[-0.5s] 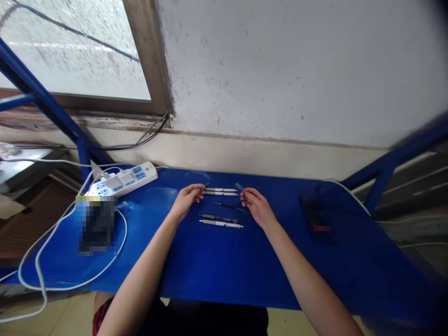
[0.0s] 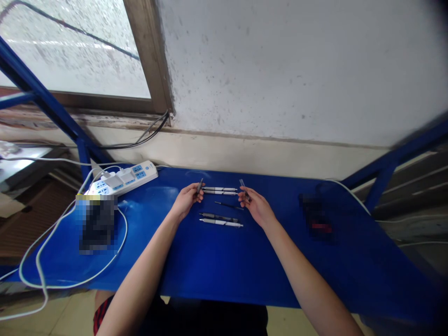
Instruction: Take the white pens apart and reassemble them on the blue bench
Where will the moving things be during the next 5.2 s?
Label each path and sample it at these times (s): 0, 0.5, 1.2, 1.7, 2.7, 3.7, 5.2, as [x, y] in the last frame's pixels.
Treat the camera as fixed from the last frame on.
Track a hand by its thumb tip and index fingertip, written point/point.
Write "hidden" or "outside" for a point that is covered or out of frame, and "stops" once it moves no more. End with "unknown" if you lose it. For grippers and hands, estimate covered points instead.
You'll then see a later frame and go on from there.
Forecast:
thin ink refill: [228, 205] [228, 205] [228, 205] [228, 205] [228, 205] [227, 204] [224, 194]
left hand: [200, 190]/[205, 185] [204, 193]/[205, 184] [205, 192]/[205, 183] [207, 192]/[203, 187] [202, 187]/[207, 185] [203, 185]/[208, 186] [211, 196]/[213, 191]
right hand: [247, 191]/[242, 188] [243, 193]/[242, 188] [244, 192]/[243, 189] [243, 194]/[245, 192] [250, 193]/[245, 191] [232, 205]/[232, 206] [242, 193]/[239, 193]

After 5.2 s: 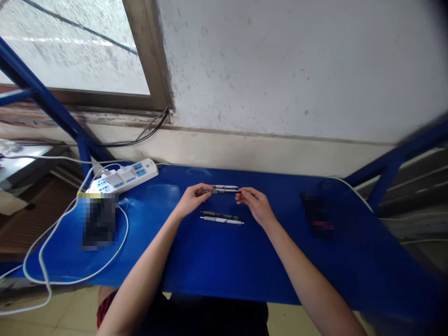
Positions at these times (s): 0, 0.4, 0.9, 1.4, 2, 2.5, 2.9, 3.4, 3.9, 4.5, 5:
gray pen with dark grip: [204, 191] [207, 194] [206, 188] [207, 186] [211, 189] stops
translucent pen barrel: [244, 190] [244, 190] [245, 194] [242, 187] [233, 192] stops
left hand: [212, 194]/[213, 189] [217, 198]/[216, 194] [208, 187]/[208, 185] [204, 184]/[205, 184] [207, 187]/[209, 187] [209, 187]/[208, 190] [210, 190]/[208, 191] [209, 187]/[208, 196] stops
right hand: [243, 191]/[240, 191] [237, 195]/[229, 196] [244, 196]/[249, 198] [247, 188]/[241, 191] [241, 192]/[236, 194] [243, 191]/[236, 188] stops

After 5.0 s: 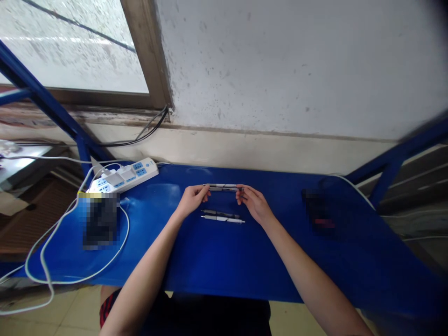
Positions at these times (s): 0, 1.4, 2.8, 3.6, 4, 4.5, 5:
left hand: [211, 186]/[210, 196] [213, 190]/[213, 188] [215, 194]/[214, 192] [213, 193]/[212, 192] [207, 197]/[210, 195] [206, 197]/[208, 197] [206, 193]/[207, 193]
right hand: [245, 189]/[238, 186] [245, 189]/[239, 185] [248, 185]/[237, 186] [249, 185]/[239, 189] [236, 195]/[233, 195] [237, 197]/[236, 198] [241, 196]/[238, 194]

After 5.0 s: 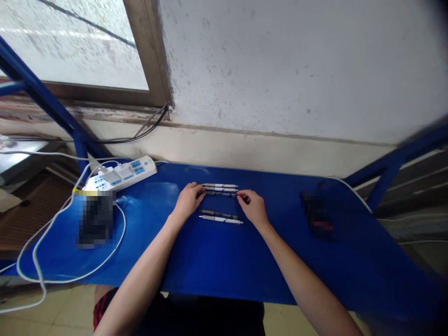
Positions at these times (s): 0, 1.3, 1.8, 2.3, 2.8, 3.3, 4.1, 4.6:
second gray pen with dark grip: [212, 213] [215, 206] [216, 196] [216, 195] [216, 195] [216, 192] [212, 190] [203, 188]
second translucent pen barrel: [230, 217] [229, 207] [231, 197] [231, 197] [231, 197] [232, 195] [231, 193] [237, 192]
left hand: [204, 193]/[205, 193] [212, 196]/[210, 202] [215, 198]/[215, 196] [213, 193]/[211, 200] [213, 191]/[212, 201] [215, 195]/[215, 192] [211, 188]/[210, 188] [209, 189]/[209, 188]
right hand: [240, 196]/[236, 195] [226, 207]/[226, 208] [235, 194]/[231, 197] [236, 194]/[233, 195] [237, 193]/[230, 195] [239, 192]/[234, 194] [239, 193]/[235, 192] [243, 190]/[241, 189]

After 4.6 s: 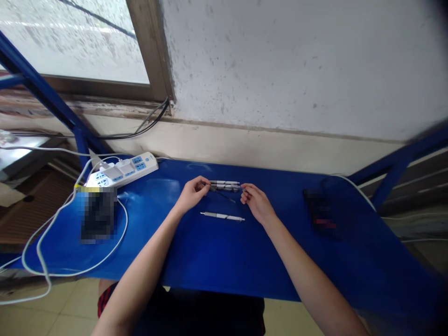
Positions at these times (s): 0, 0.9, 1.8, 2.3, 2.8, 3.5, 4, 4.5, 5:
second translucent pen barrel: [239, 189] [240, 189] [244, 182] [245, 181] [243, 182] [243, 182] [244, 182] [245, 182] [243, 186]
left hand: [211, 186]/[211, 185] [203, 180]/[203, 183] [207, 181]/[205, 178] [208, 182]/[209, 178] [211, 187]/[206, 184] stops

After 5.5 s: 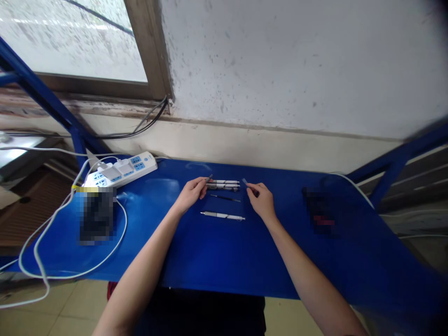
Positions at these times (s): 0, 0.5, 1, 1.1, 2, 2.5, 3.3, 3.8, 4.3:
second thin ink refill: [225, 198] [225, 198] [223, 197] [223, 198] [227, 188] [223, 188] [220, 184] [222, 181] [223, 185]
left hand: [208, 179]/[214, 181] [209, 179]/[214, 186] [210, 179]/[212, 189] [211, 181]/[211, 188] [213, 187]/[210, 184] [215, 188]/[213, 190] [213, 187]/[213, 184] [210, 183]/[211, 181] [211, 183]/[212, 182]
right hand: [248, 188]/[245, 185] [248, 189]/[247, 186] [232, 200]/[229, 199] [233, 200]/[230, 200] [239, 190]/[238, 193] [241, 189]/[238, 186] [247, 188]/[246, 186] [249, 186]/[251, 189] [243, 187]/[237, 190]

